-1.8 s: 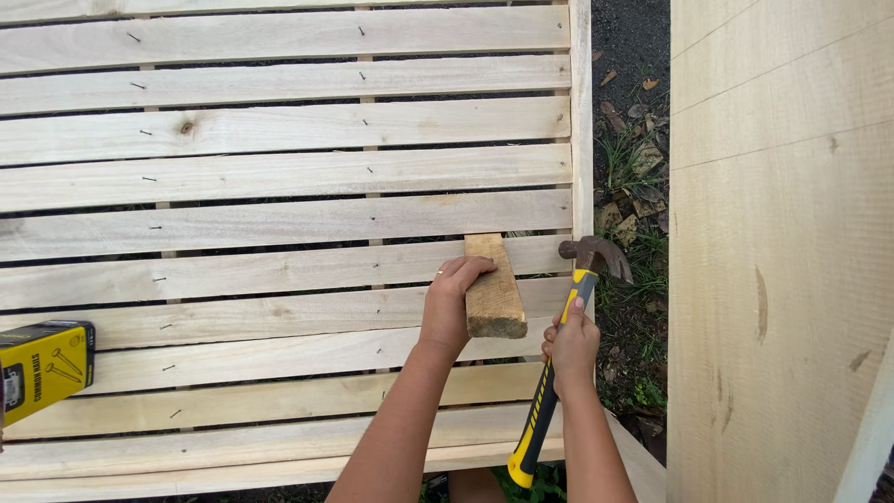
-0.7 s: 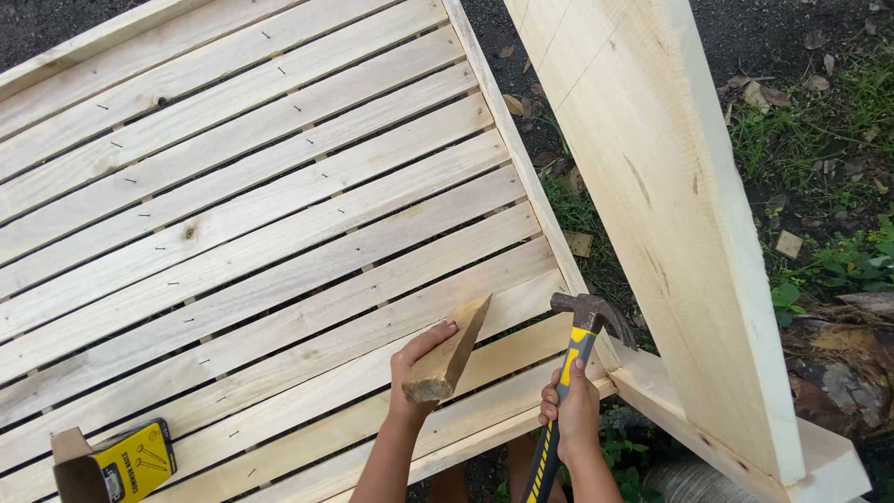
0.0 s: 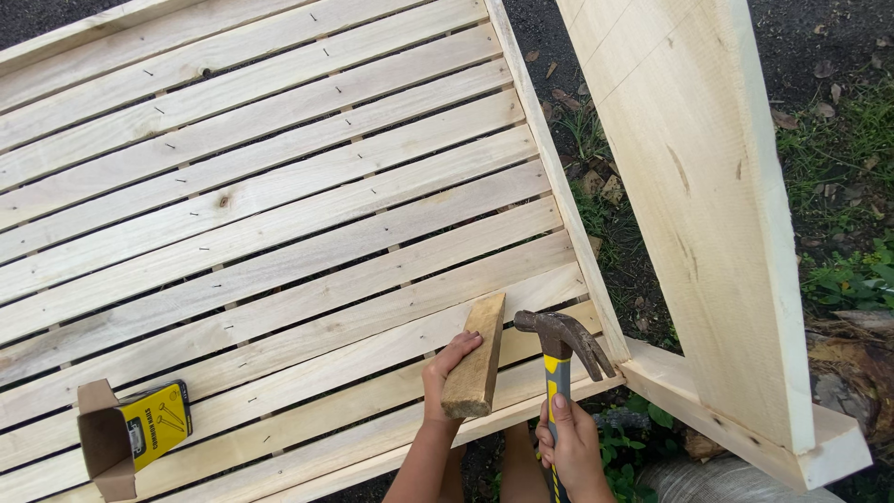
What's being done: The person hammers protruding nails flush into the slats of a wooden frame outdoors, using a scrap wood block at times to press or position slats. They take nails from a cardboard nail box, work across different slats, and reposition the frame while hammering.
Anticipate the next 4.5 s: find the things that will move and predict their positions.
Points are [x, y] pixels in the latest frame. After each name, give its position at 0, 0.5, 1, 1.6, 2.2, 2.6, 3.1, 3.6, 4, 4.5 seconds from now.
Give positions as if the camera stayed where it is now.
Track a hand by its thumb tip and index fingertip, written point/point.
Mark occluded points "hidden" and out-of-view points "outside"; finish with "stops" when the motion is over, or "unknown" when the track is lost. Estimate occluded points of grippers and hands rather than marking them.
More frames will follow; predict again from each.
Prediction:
claw hammer with yellow and black handle: [559, 394] [565, 405] [565, 410] [480, 431] [557, 400] [541, 385] [552, 383] [541, 390] [455, 391] [433, 360]
wedge-shaped scrap wood block: [475, 356] [462, 322] [446, 305] [469, 321] [442, 352] [475, 362] [406, 309] [440, 301] [358, 267] [518, 353]
left hand: [487, 365]/[482, 334] [473, 328]/[474, 301] [468, 312]/[460, 290] [465, 321]/[471, 300] [454, 352]/[448, 327] [475, 367]/[479, 341] [421, 315]/[411, 303] [456, 314]/[450, 293] [378, 276]/[367, 269] [508, 385]/[526, 348]
right hand: [559, 394]/[543, 418] [561, 422]/[550, 443] [563, 420]/[546, 437] [487, 445]/[502, 433] [549, 399]/[535, 423] [536, 359]/[523, 387] [533, 364]/[535, 393] [521, 378]/[524, 402] [426, 385]/[434, 366] [523, 334]/[502, 327]

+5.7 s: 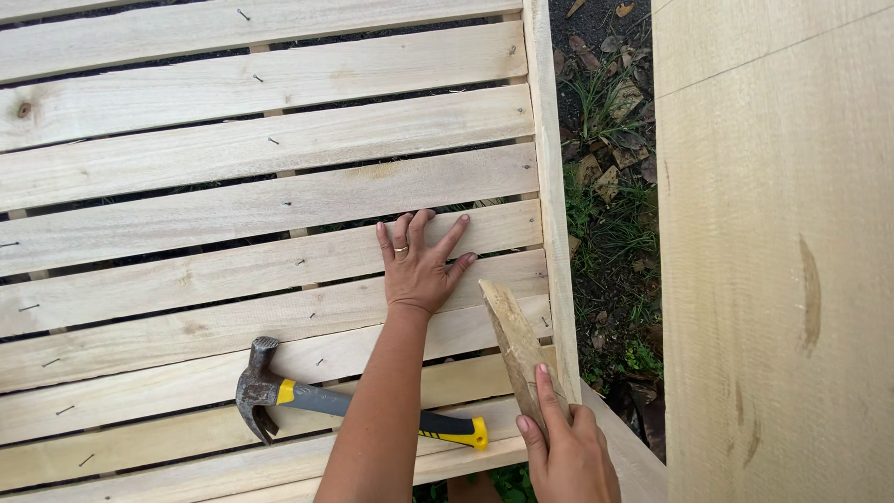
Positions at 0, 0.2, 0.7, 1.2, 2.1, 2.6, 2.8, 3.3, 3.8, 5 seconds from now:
wedge-shaped scrap wood block: [525, 356] [509, 302] [485, 205] [485, 205] [485, 205] [485, 205] [479, 200] [509, 403] [498, 387] [464, 346]
left hand: [476, 255]/[466, 218] [459, 240]/[456, 207] [432, 333]/[425, 308] [431, 313]/[426, 302] [432, 297]/[429, 258] [433, 294]/[433, 258] [433, 294]/[433, 259] [435, 282]/[438, 249] [436, 284]/[441, 252] [405, 294]/[408, 260]
right hand: [524, 419]/[542, 365] [509, 354]/[533, 310] [456, 315]/[451, 291] [447, 305]/[448, 301] [450, 314]/[450, 303] [451, 318]/[452, 306] [485, 279]/[521, 245] [533, 472]/[537, 409] [545, 452]/[541, 391] [457, 396]/[514, 310]

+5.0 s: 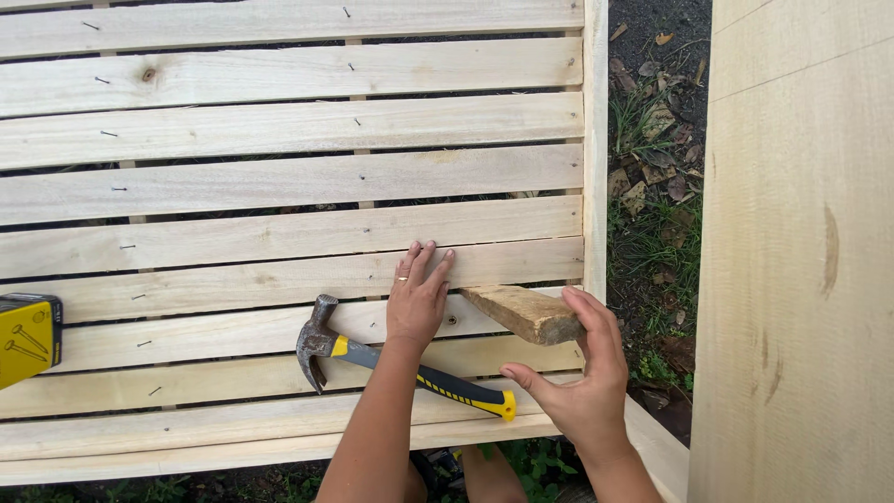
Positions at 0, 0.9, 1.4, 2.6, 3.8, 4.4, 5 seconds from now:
claw hammer with yellow and black handle: [377, 361] [377, 361] [377, 361] [469, 428] [548, 389] [567, 402] [566, 374]
wedge-shaped scrap wood block: [522, 312] [442, 322] [421, 289] [465, 250] [502, 239] [499, 237] [493, 224]
left hand: [446, 281]/[452, 249] [480, 323]/[484, 278] [458, 298]/[460, 290] [472, 287]/[459, 261] [496, 278]/[485, 254] [495, 276]/[485, 252] [491, 268]/[480, 237]
right hand: [503, 364]/[562, 290] [432, 328]/[465, 301] [388, 316]/[421, 265] [468, 492]/[482, 485] [534, 390]/[528, 407] [579, 392]/[550, 408] [578, 356]/[550, 372]

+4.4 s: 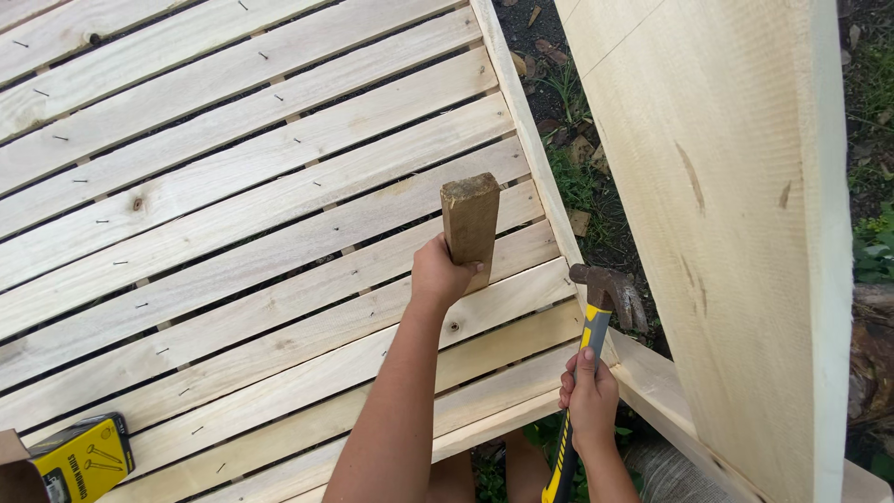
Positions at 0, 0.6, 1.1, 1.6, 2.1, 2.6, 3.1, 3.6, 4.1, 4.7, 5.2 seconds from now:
claw hammer with yellow and black handle: [587, 361] [577, 333] [562, 326] [573, 327] [573, 328] [578, 334] [562, 323] [554, 310] [563, 320] [550, 313] [555, 355]
wedge-shaped scrap wood block: [469, 231] [461, 221] [461, 222] [465, 218] [472, 214] [475, 219] [474, 217] [478, 212] [482, 206] [489, 204] [414, 292]
left hand: [480, 267]/[465, 248] [474, 260]/[457, 236] [476, 261]/[457, 240] [478, 260]/[460, 236] [480, 256]/[463, 230] [481, 262]/[463, 241] [480, 261]/[462, 239] [482, 260]/[462, 239] [484, 256]/[466, 234] [486, 257]/[468, 236] [455, 287]/[441, 279]
right hand: [590, 347]/[570, 371] [578, 314]/[559, 338] [562, 311]/[548, 335] [578, 320]/[561, 342] [586, 326]/[567, 345] [585, 331]/[565, 349] [573, 312]/[555, 334] [568, 308]/[554, 334] [579, 310]/[560, 333] [569, 298]/[557, 329] [567, 352]/[546, 379]

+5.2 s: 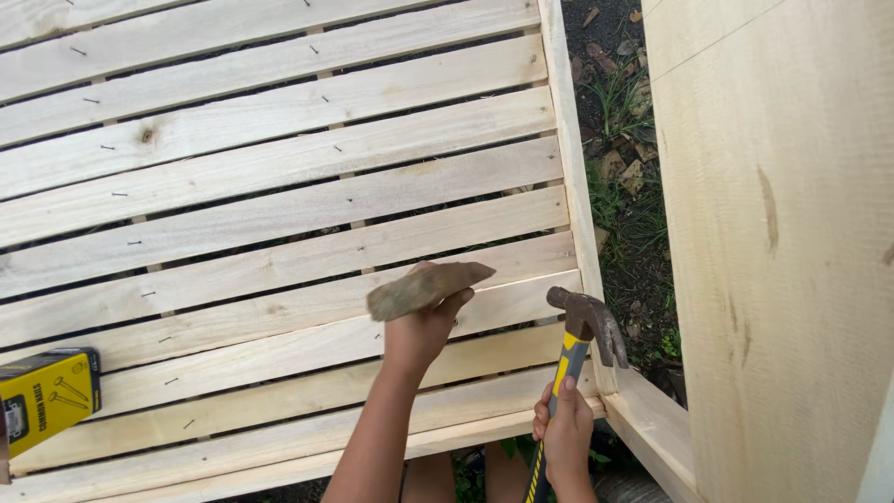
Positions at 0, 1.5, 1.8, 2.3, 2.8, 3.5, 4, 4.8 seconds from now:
claw hammer with yellow and black handle: [564, 380] [478, 314] stops
wedge-shaped scrap wood block: [427, 288] [388, 312] [382, 312] [396, 315] [379, 319] [313, 378] [364, 364] [400, 323]
left hand: [471, 291]/[457, 279] [440, 286]/[416, 278] [433, 284]/[402, 278] [448, 291]/[418, 285] [430, 293]/[397, 286] [361, 344]/[322, 343] [405, 335]/[390, 317] [423, 317]/[420, 302]
right hand: [571, 376]/[545, 400] [623, 218]/[619, 224] [581, 262]/[600, 259] [628, 251]/[632, 250] [649, 240]/[641, 250] [496, 311]/[511, 279] stops

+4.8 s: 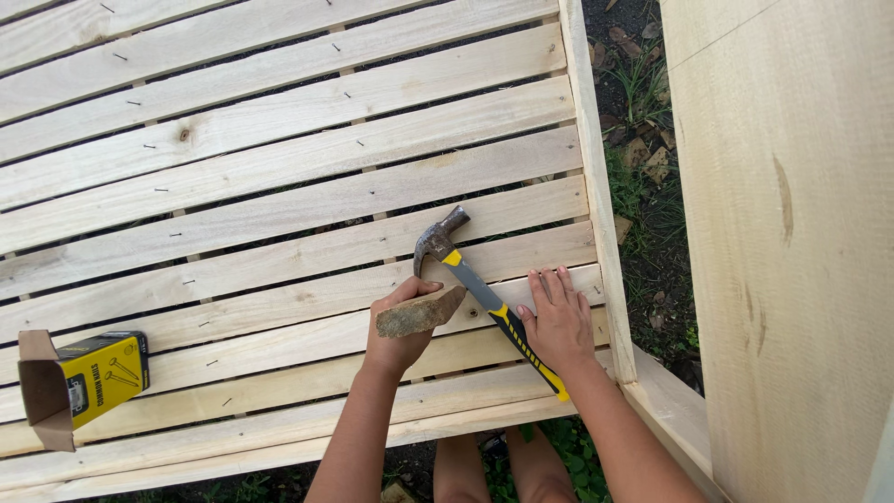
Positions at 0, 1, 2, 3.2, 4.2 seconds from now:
claw hammer with yellow and black handle: [489, 300] [576, 372] outside [442, 497] [540, 484]
wedge-shaped scrap wood block: [420, 312] [448, 338] [449, 329] stops
left hand: [443, 306]/[440, 292] [449, 320]/[450, 304] [457, 319]/[456, 300] [451, 330]/[452, 309] [449, 318]/[449, 304]
right hand: [517, 305]/[532, 270] [530, 378]/[539, 381] outside/[484, 483] outside/[442, 477] [494, 471]/[491, 450]

